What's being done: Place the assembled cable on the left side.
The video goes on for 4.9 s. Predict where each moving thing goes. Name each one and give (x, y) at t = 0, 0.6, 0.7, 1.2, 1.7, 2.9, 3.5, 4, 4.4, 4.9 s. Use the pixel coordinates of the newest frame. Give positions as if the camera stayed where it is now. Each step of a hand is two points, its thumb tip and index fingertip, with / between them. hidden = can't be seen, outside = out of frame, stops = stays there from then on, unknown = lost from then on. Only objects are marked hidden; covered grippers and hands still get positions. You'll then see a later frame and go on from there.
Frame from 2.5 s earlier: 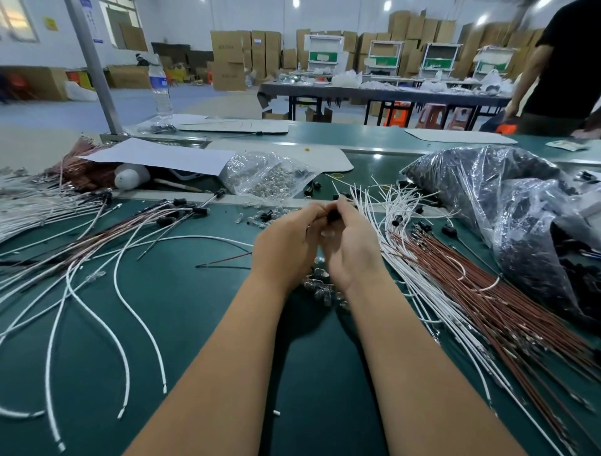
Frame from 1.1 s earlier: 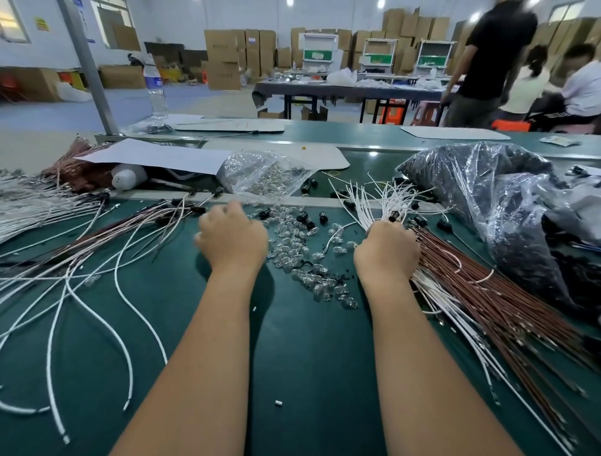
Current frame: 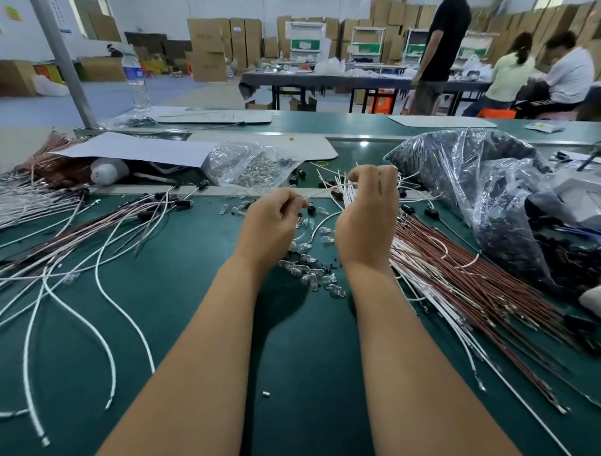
white cable: (398, 212) (396, 197) (404, 192) (416, 204) (441, 189) (439, 207) (440, 225) (433, 226) (444, 225) (442, 223)
left hand: (298, 199)/(306, 208) (295, 199)/(306, 210) (290, 196)/(309, 198) (295, 205)/(300, 196) (285, 214)/(289, 207) (293, 214)/(301, 216) (304, 206)/(302, 210) (295, 204)/(300, 206) (278, 182)/(282, 187) (286, 199)/(296, 196)
right hand: (369, 210)/(351, 180) (305, 199)/(299, 197) (318, 195)/(310, 194) (313, 190)/(309, 191) (323, 206)/(317, 207) (316, 220)/(310, 221) (318, 207)/(315, 214) (313, 206)/(307, 208) (342, 195)/(332, 200) (333, 199)/(324, 199)

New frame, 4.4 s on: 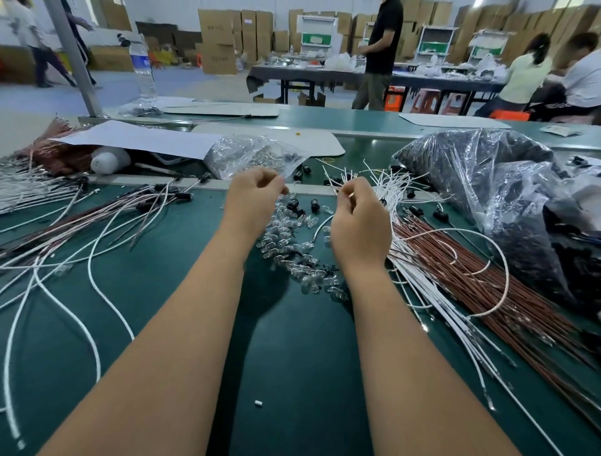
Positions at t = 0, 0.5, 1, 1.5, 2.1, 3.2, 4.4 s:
white cable: (455, 229) (453, 228) (448, 228) (444, 227) (438, 226) (435, 225) (256, 188)
black plastic socket: hidden (299, 199) (297, 203) (297, 201) (294, 201) (302, 208) (336, 195)
left hand: (282, 177)/(286, 183) (290, 196)/(300, 193) (286, 208)/(293, 199) (288, 203)/(294, 197) (289, 208)/(290, 200) (297, 211)/(296, 205) (232, 175)/(233, 198)
right hand: (348, 194)/(338, 199) (338, 197)/(329, 197) (325, 197)/(319, 198) (313, 205)/(306, 203) (310, 206)/(304, 204) (317, 208)/(317, 188) (339, 197)/(335, 190)

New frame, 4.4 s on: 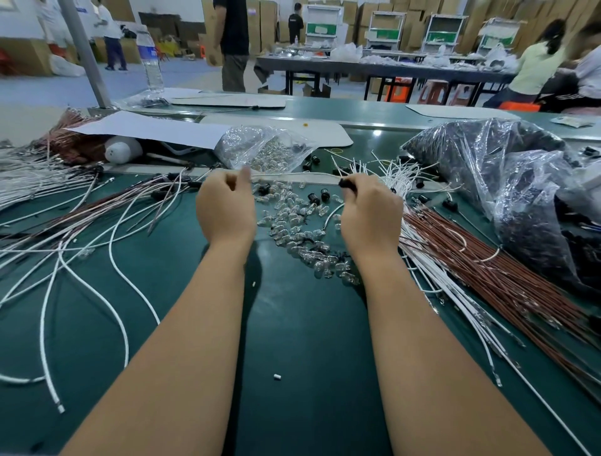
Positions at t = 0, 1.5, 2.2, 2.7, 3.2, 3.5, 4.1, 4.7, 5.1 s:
white cable: (268, 176) (211, 222) (207, 222) (204, 226) (205, 229) (200, 227) stops
black plastic socket: (346, 183) (311, 190) (309, 192) (312, 192) (312, 189) (312, 186) (317, 197) (309, 193) (312, 194)
brown wire: hidden hidden hidden hidden hidden hidden (431, 215) (397, 221) (393, 229)
left hand: (244, 163)/(245, 186) (301, 189)/(305, 187) (297, 192)/(300, 190) (304, 195)/(304, 196) (307, 190)/(314, 187) (304, 184)/(305, 190) (306, 195)/(309, 197) (298, 191)/(301, 193) (302, 192)/(305, 196)
right hand: (349, 185)/(344, 178) (316, 193)/(316, 182) (328, 184)/(325, 185) (323, 187)/(319, 188) (319, 186)/(315, 186) (378, 207)/(370, 205) (376, 178)/(365, 172) (340, 196)/(327, 192) (341, 195)/(329, 174)

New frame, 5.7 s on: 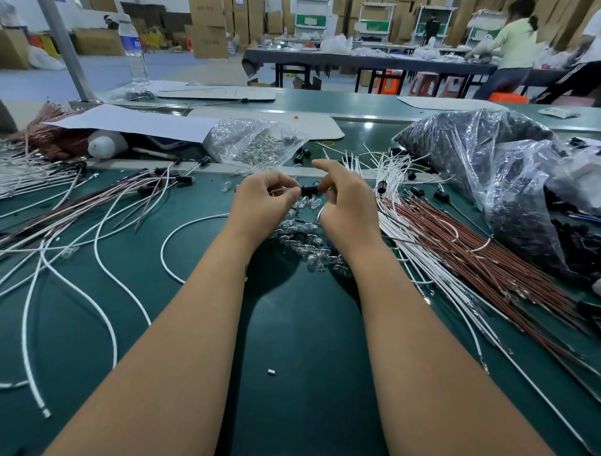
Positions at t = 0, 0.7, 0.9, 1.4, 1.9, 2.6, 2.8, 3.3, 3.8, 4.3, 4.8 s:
black plastic socket: (307, 191) (317, 185) (328, 182) (314, 188) (295, 181) (306, 184) (308, 184) (310, 182) (302, 186) (278, 167) (287, 167)
brown wire: (383, 219) (347, 198) (290, 179) (266, 186) (221, 218) (220, 222) (220, 228) (217, 234) (207, 239) (214, 216) (216, 217)
left hand: (298, 190)/(299, 190) (288, 182)/(286, 183) (237, 178)/(238, 172) (256, 182)/(261, 184) (280, 180)/(283, 180) (299, 191)/(297, 191) (299, 191)/(296, 199) (300, 186)/(295, 198) (293, 191)/(299, 191) (269, 174)/(280, 168) (275, 179)/(287, 178)
right hand: (338, 200)/(315, 160) (319, 186)/(318, 181) (330, 183)/(330, 181) (315, 190)/(314, 187) (320, 188)/(314, 183) (324, 178)/(322, 180) (320, 180)/(316, 181) (322, 184)/(315, 183) (308, 183)/(312, 187) (283, 226)/(282, 225) (319, 190)/(314, 190)

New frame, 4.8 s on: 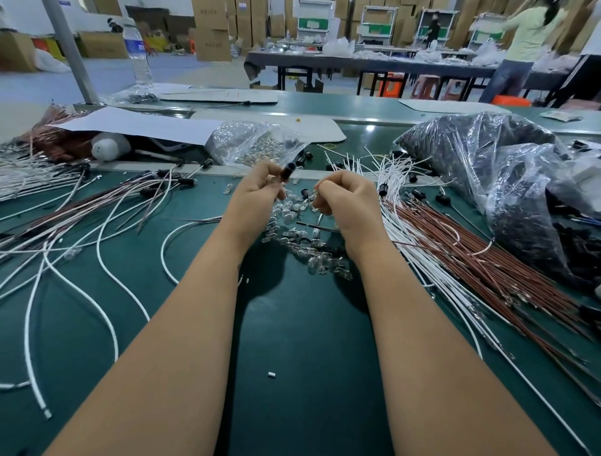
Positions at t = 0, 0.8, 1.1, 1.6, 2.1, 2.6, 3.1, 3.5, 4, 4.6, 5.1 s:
black plastic socket: (288, 169) (302, 192) (305, 193) (309, 194) (307, 195) (300, 188) (304, 191) (306, 195) (307, 197) (302, 190) (303, 191)
brown wire: (218, 219) (224, 221) (222, 222) (220, 231) stops
clear plastic cap: (311, 196) (316, 190) (315, 192) (318, 193) (317, 194) (334, 182) (317, 190) (316, 193) (316, 195) (318, 187) (316, 190)
left hand: (277, 181)/(288, 180) (292, 186)/(293, 200) (294, 191)/(296, 198) (302, 193)/(300, 200) (301, 197)/(300, 197) (290, 191)/(294, 192) (293, 192)/(299, 191) (298, 196)/(301, 195) (298, 197)/(299, 198) (291, 190)/(298, 194) (292, 191)/(297, 196)
right hand: (320, 192)/(315, 192) (323, 193)/(315, 186) (317, 185)/(317, 189) (321, 188)/(317, 192) (318, 190)/(318, 194) (333, 176)/(331, 181) (321, 181)/(321, 189) (316, 181)/(322, 196) (315, 184)/(322, 197) (322, 181)/(321, 179) (319, 183)/(314, 180)

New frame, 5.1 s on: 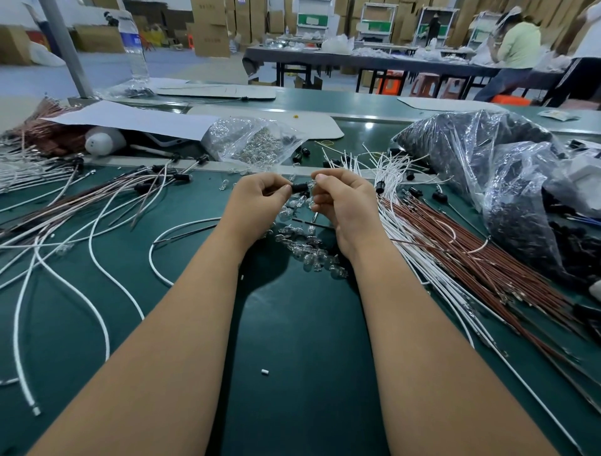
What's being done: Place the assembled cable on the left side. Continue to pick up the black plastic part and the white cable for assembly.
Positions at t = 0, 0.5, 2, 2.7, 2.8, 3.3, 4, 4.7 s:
white cable: (181, 225) (181, 226) (182, 224) (108, 242) (105, 250) (83, 273) stops
black plastic socket: (300, 188) (301, 189) (304, 179) (237, 178) (227, 178) (178, 178) stops
brown wire: (214, 226) (214, 226) (215, 223) (142, 211) (140, 217) hidden hidden hidden
left hand: (288, 187)/(293, 193) (291, 189)/(294, 191) (293, 180)/(297, 182) (196, 176)/(200, 156) (210, 185)/(216, 171) (207, 199)/(204, 187) (270, 175)/(283, 176) (250, 182)/(266, 177)
right hand: (315, 180)/(311, 176) (313, 185)/(314, 187) (315, 176)/(314, 175) (368, 212)/(371, 208) (368, 211)/(371, 207) (375, 206)/(383, 198) (374, 178)/(365, 174) (315, 169)/(314, 187)

